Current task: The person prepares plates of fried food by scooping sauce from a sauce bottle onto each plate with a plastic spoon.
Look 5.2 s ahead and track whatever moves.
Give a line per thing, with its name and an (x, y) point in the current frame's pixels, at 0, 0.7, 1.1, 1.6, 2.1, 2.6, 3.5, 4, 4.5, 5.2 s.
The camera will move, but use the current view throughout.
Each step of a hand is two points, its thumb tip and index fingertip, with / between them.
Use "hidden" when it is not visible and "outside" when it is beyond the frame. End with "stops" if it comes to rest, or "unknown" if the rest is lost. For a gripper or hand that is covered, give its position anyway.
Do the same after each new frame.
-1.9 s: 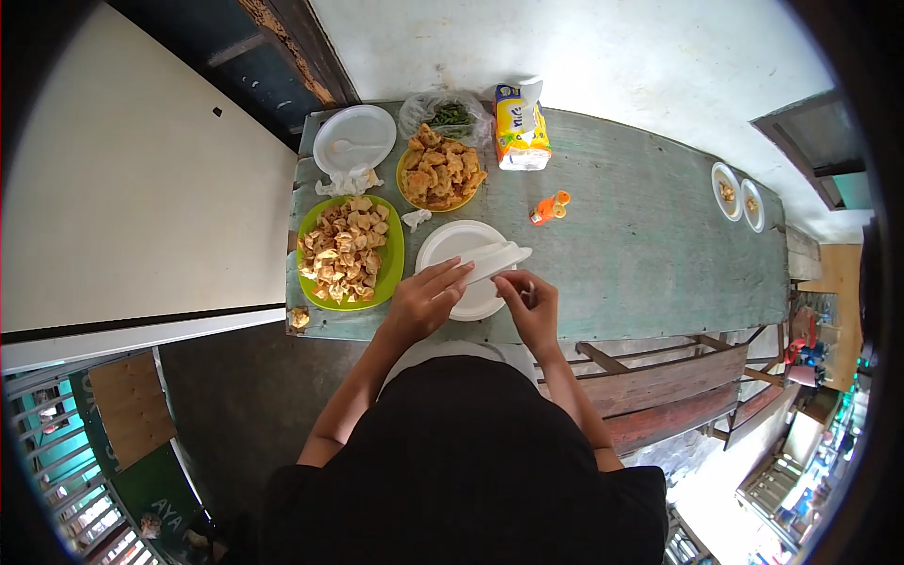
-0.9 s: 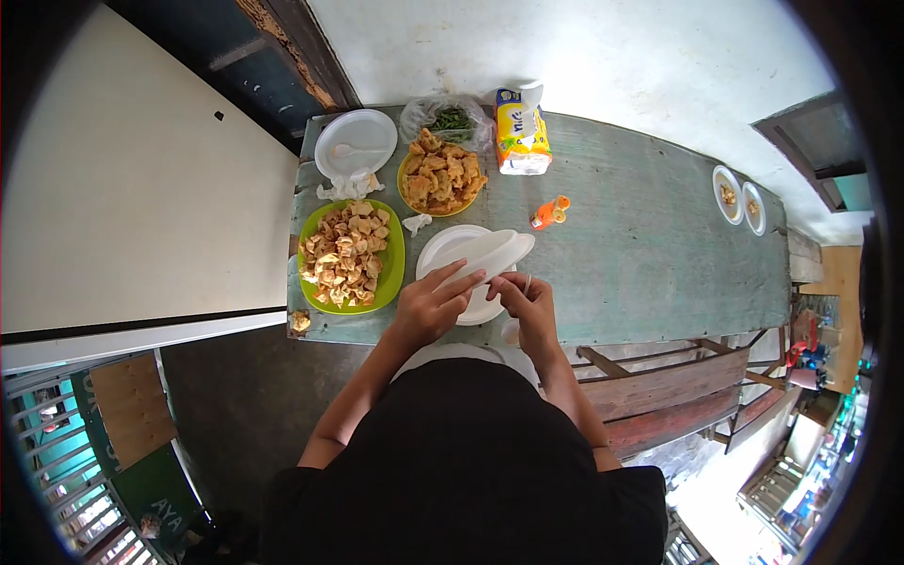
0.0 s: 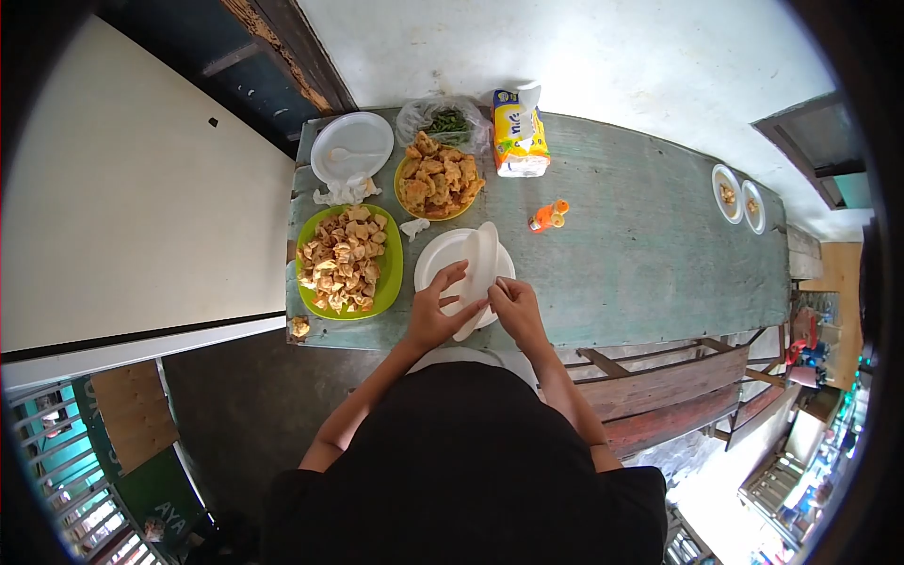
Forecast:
white disposable plate: (484, 271) (490, 263) (528, 280) (472, 290) (390, 240) (405, 242) (441, 216) (448, 211) (467, 254) (438, 249)
white disposable plate: (473, 280) (461, 277) (452, 286) (464, 284) stops
white plastic spoon: (504, 290) (552, 319) (547, 316) (539, 311) (525, 259) (509, 246) (521, 284) stops
white tissue sheet: (528, 99) (528, 99) (528, 99) (528, 99) (528, 99) (528, 99) (531, 99) (555, 101) (590, 276) (579, 288)
left hand: (480, 303)/(466, 263) (450, 313)/(434, 265) (428, 299)/(413, 284) (427, 285)/(460, 279) (346, 274)/(353, 247) (362, 264)/(374, 244) (389, 242)/(408, 214) (391, 231)/(417, 205) (407, 271)/(434, 243) (395, 284)/(385, 251)
right hand: (493, 288)/(491, 301) (484, 305)/(492, 303) (561, 291)/(566, 293) (459, 345)/(464, 338) (549, 224)/(527, 234) (543, 262)/(528, 257) (534, 132)/(535, 108) (581, 95)/(578, 86) (645, 272)/(639, 257) (619, 283)/(620, 266)

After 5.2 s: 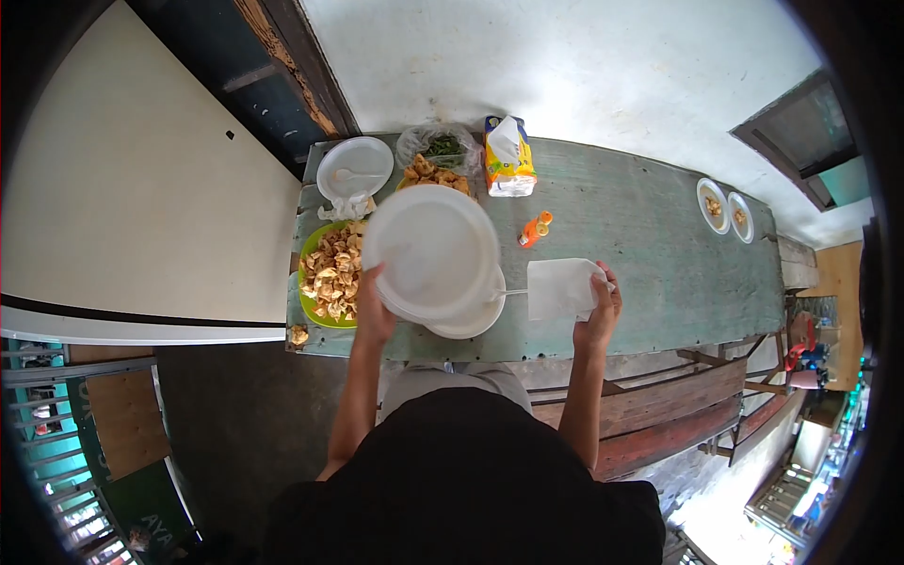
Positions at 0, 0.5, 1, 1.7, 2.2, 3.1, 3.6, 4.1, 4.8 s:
white disposable plate: (431, 254) (431, 262) (451, 277) (508, 275) (462, 287) (539, 290) (539, 277) (540, 272) (523, 268)
white tissue sheet: (564, 290) (564, 305) (572, 298) (568, 286) (473, 317) (550, 246) (534, 279) (552, 242) (552, 242)
left hand: (391, 284)/(383, 256) (402, 277)/(406, 252) (401, 275)/(403, 262) (429, 275)/(413, 254) (420, 283)/(449, 276) (526, 313)/(529, 293) (484, 287)/(512, 272) (485, 277)/(509, 260) (459, 271)/(493, 253)
right hand: (599, 277)/(600, 263) (599, 292)/(596, 281) (600, 295)/(607, 282) (547, 295)/(560, 276) (465, 336)/(475, 294) (552, 269)/(547, 251) (533, 295)/(530, 285) (563, 255)/(557, 236) (577, 276)/(554, 243)

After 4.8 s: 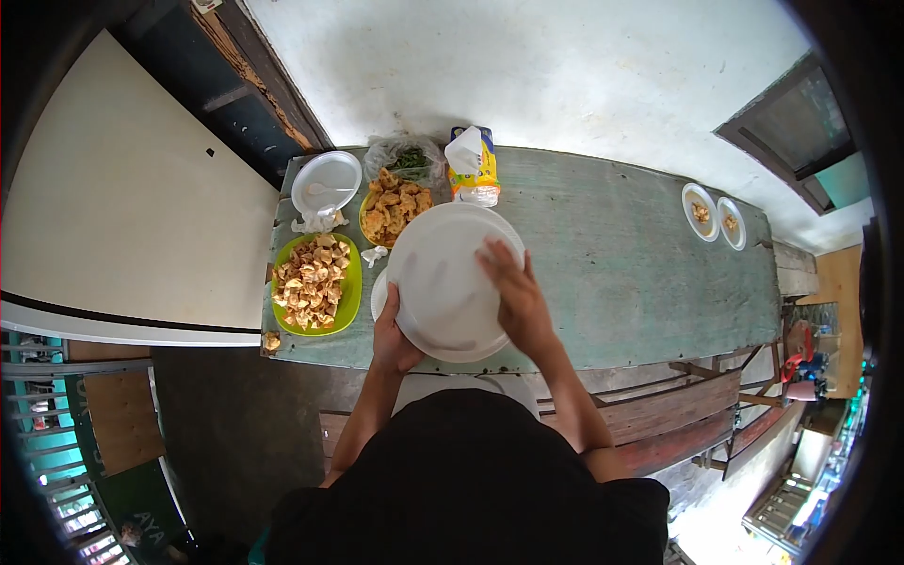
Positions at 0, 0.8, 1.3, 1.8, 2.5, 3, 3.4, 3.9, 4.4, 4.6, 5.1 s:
white disposable plate: (455, 281) (474, 271) (476, 279) (488, 275) (461, 303) (462, 292) (464, 302) (457, 294) (470, 309) (467, 301) (443, 252)
white tissue sheet: (489, 254) (543, 272) (517, 259) (445, 255) (441, 267) (455, 233) (455, 251) (496, 238) (491, 240) (472, 236) (518, 254)
left hand: (388, 284)/(426, 266) (419, 302)/(435, 269) (422, 263)/(458, 264) (428, 273)/(461, 265) (413, 292)/(440, 273) (440, 335)/(454, 292) (434, 308)/(455, 272) (419, 332)/(438, 275) (434, 319)/(451, 279) (431, 330)/(452, 282) (406, 292)/(415, 254)
right hand: (511, 289)/(480, 255) (543, 278)/(540, 251) (532, 275)/(508, 256) (456, 289)/(446, 257) (451, 293)/(434, 269) (468, 252)/(452, 231) (457, 270)/(452, 256) (499, 249)/(493, 238) (497, 251)/(490, 240) (481, 257)/(473, 242) (503, 280)/(512, 254)

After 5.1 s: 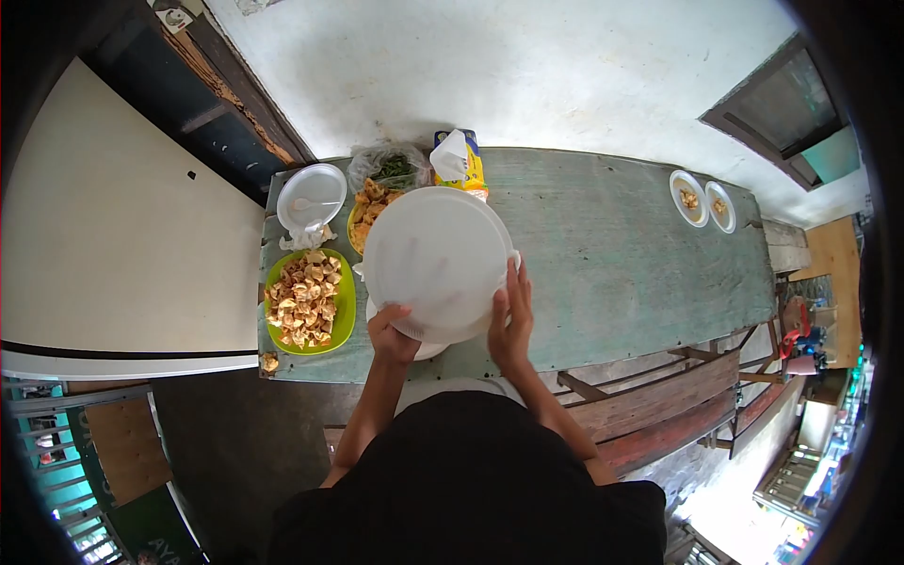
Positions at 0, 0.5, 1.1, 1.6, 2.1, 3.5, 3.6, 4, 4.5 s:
white disposable plate: (438, 266) (427, 256) (554, 244) (565, 276) (531, 307) (513, 321) (511, 322) (507, 306) (502, 309)
white tissue sheet: (514, 263) (518, 289) hidden hidden hidden (543, 296) (532, 296) (474, 314) (522, 269)
left hand: (404, 310)/(409, 268) (384, 301)/(392, 267) (364, 287)/(391, 267) (384, 271)/(412, 256) (453, 290)/(484, 282) (479, 321)/(482, 301) (474, 326)/(474, 294) (468, 332)/(469, 295) (455, 343)/(460, 295)
right hand: (501, 290)/(508, 262) (533, 285)/(528, 274) (619, 281)/(598, 260) (546, 332)/(544, 308) (459, 333)/(458, 297) (539, 296)/(545, 290) (526, 294)/(533, 287) (474, 315)/(472, 306) (517, 276)/(512, 262)

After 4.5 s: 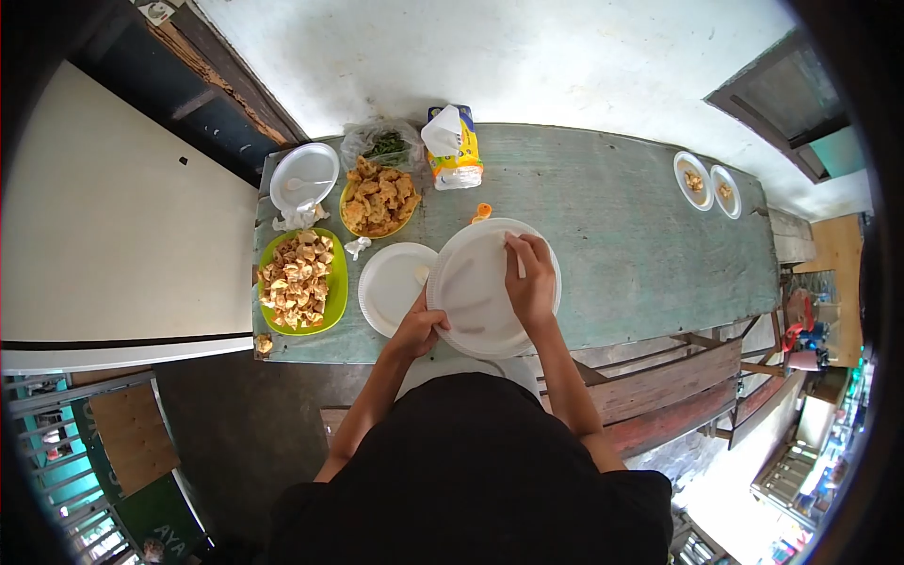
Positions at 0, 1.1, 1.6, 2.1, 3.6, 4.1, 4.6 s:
white disposable plate: (493, 288) (465, 252) (494, 256) (492, 251) (463, 230) (457, 227) (489, 258)
white tissue sheet: (513, 247) (516, 276) (498, 225) (494, 215) (519, 233) (479, 286) (479, 220)
left hand: (444, 324)/(450, 273) (404, 246)/(420, 240) (441, 252)/(453, 246) (434, 253)/(449, 243) (393, 241)/(419, 229) (389, 242)/(413, 228) (430, 257)/(446, 248)
right hand: (508, 254)/(502, 240) (525, 285)/(506, 284) (497, 224)/(486, 207) (488, 216)/(486, 202) (520, 239)/(512, 227) (477, 283)/(478, 279) (477, 221)/(476, 217)

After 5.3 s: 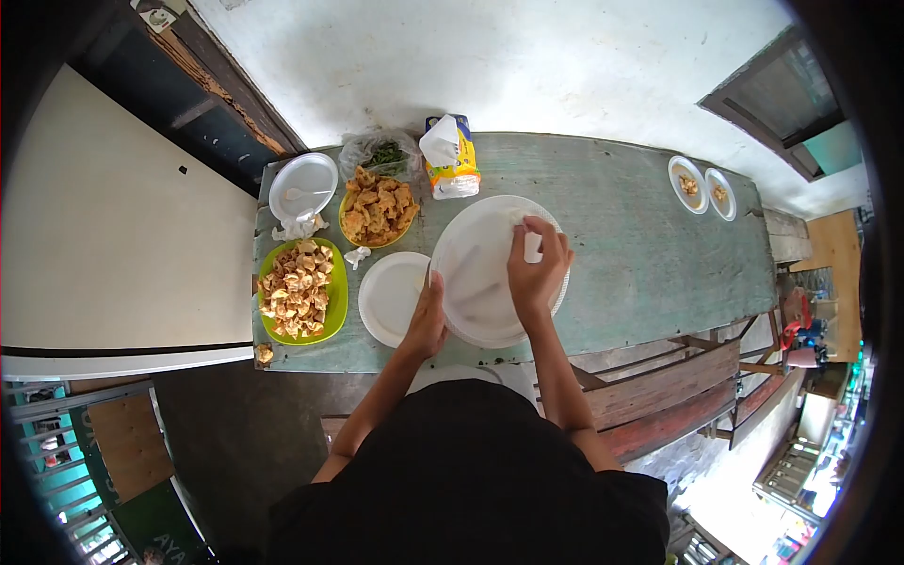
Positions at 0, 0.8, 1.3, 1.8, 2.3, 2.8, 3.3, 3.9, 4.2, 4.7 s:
white disposable plate: (499, 271) (494, 279) (478, 278) (470, 269) (463, 259) (481, 272) (478, 282) (447, 264) (447, 260) (322, 236)
white tissue sheet: (528, 240) (493, 249) (475, 315) (516, 248) (468, 312) (419, 277) (476, 239) (453, 310) (496, 223) (443, 305)
left hand: (430, 270)/(453, 259) (428, 273)/(451, 262) (396, 252)/(416, 229) (422, 259)/(431, 250) (394, 252)/(419, 247) (359, 272)/(421, 249) (386, 266)/(431, 255) (387, 252)/(405, 250) (395, 246)/(412, 243) (264, 276)/(279, 254)
right hand: (523, 231)/(526, 224) (481, 240)/(482, 231) (484, 322)/(472, 319) (520, 246)/(517, 232) (457, 310)/(456, 300) (428, 283)/(419, 272) (474, 234)/(469, 222) (461, 313)/(450, 313) (504, 230)/(496, 224) (448, 309)/(445, 303)

